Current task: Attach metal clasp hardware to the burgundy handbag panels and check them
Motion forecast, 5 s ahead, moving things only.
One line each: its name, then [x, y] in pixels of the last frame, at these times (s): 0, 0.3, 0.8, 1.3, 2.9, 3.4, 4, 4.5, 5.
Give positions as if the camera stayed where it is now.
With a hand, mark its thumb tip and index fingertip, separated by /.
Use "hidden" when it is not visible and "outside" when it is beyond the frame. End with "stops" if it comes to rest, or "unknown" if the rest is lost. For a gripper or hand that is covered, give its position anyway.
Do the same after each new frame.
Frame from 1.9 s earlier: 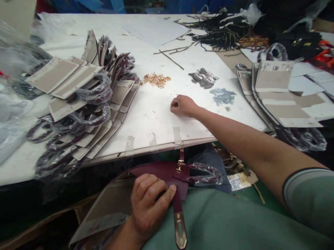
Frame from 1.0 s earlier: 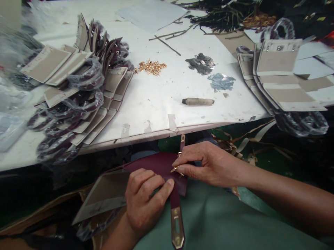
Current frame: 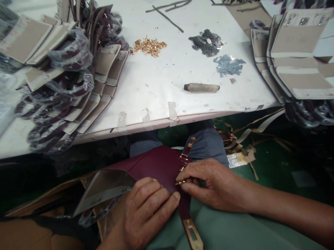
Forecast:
burgundy handbag panel with beige backing: [138, 175] [138, 175] [137, 174] [135, 165] [130, 178] [127, 174] [132, 152] [131, 156] [139, 146]
small gold clasp fitting: [180, 183] [181, 185] [180, 185] [172, 176] hidden [164, 176] hidden hidden hidden
left hand: [167, 204]/[177, 198] [165, 202]/[174, 196] [167, 198]/[174, 193] [162, 183]/[168, 182] [160, 175]/[156, 203] [156, 170]/[156, 197] [132, 157]/[128, 148] [138, 114]/[145, 96] [148, 108]/[151, 96]
right hand: [184, 187]/[179, 189] [187, 190]/[184, 193] [186, 188]/[185, 194] [176, 181]/[173, 183] [171, 191]/[171, 200] [175, 181]/[163, 182] [172, 140]/[164, 138] [148, 104]/[150, 113] [161, 100]/[158, 99]

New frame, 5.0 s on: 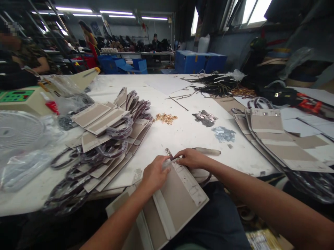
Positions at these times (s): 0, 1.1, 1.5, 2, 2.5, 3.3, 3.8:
burgundy handbag panel with beige backing: [156, 212] [154, 213] [150, 214] [150, 215] [149, 196] [147, 207] [151, 214]
left hand: [168, 169]/[171, 158] [173, 178]/[176, 171] [173, 173]/[174, 168] [175, 186]/[174, 171] [169, 180]/[173, 167] [171, 186]/[173, 170] [177, 191]/[173, 172]
right hand: [178, 162]/[175, 160] [187, 174]/[184, 172] [183, 169]/[180, 166] [183, 176]/[176, 167] [181, 174]/[175, 165] unknown

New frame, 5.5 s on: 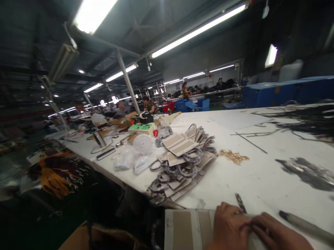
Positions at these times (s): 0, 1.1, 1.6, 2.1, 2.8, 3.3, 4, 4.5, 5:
burgundy handbag panel with beige backing: [210, 237] [212, 240] outside [193, 225] outside [217, 249] [216, 246] [216, 248] [219, 238]
tape-wrapped metal hand tool: [308, 228] [265, 203] [259, 205] [253, 213] [246, 199] [239, 195] [248, 200] [258, 198] [260, 210]
small bluish metal backing plate: hidden [250, 209] hidden hidden [253, 217] [251, 216] [249, 213] [250, 212] [251, 211]
left hand: [250, 227]/[251, 221] [247, 214]/[249, 214] [249, 218]/[248, 215] [240, 216]/[234, 217] [243, 208]/[236, 209] unknown
right hand: [251, 226]/[249, 226] [272, 179]/[278, 193] [241, 193]/[248, 208] [234, 204]/[240, 214] [237, 180]/[243, 197] [226, 189]/[239, 204] [248, 184]/[254, 200] [243, 196]/[251, 206] [255, 220]/[256, 213]

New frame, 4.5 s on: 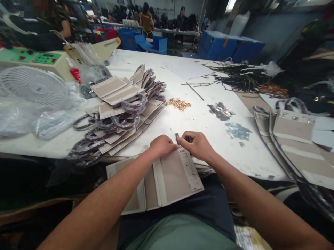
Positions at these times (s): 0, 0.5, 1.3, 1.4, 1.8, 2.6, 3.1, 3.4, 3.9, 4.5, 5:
burgundy handbag panel with beige backing: [152, 183] [154, 178] [153, 165] [152, 164] [152, 167] [152, 173] [154, 178] [153, 179] [153, 180] [154, 178] [154, 177]
tape-wrapped metal hand tool: [189, 140] [188, 147] [220, 128] [225, 123] [222, 112] [235, 106] [192, 155] [191, 155] [189, 158] [189, 157] [195, 158]
left hand: [179, 147]/[171, 150] [189, 185]/[188, 164] [185, 186]/[189, 168] [184, 182]/[189, 167] unknown
right hand: [178, 141]/[183, 147] [184, 154]/[185, 149] [214, 130]/[215, 130] [220, 126]/[220, 125] [219, 114]/[220, 112] [227, 112]/[226, 111] [190, 160]/[186, 161] [190, 162]/[185, 163] [189, 163]/[184, 162] [187, 162]/[185, 162] [192, 164]/[190, 164]

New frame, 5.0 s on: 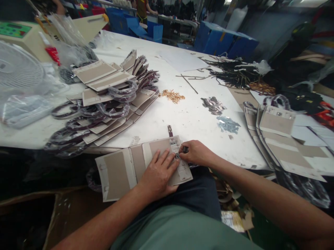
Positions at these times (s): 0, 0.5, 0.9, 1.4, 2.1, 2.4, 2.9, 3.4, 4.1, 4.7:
tape-wrapped metal hand tool: [185, 149] [185, 149] [185, 149] [185, 149] [185, 148] [183, 150] [186, 150] [190, 145] [180, 145] [163, 154]
right hand: [183, 155]/[180, 155] [182, 157]/[181, 158] [181, 157]/[181, 158] [179, 156]/[180, 157] [179, 156]/[181, 157] [179, 156]/[180, 158] [181, 157]/[181, 156] [198, 121]/[202, 134] [170, 137]/[178, 148] [152, 155]/[164, 160]

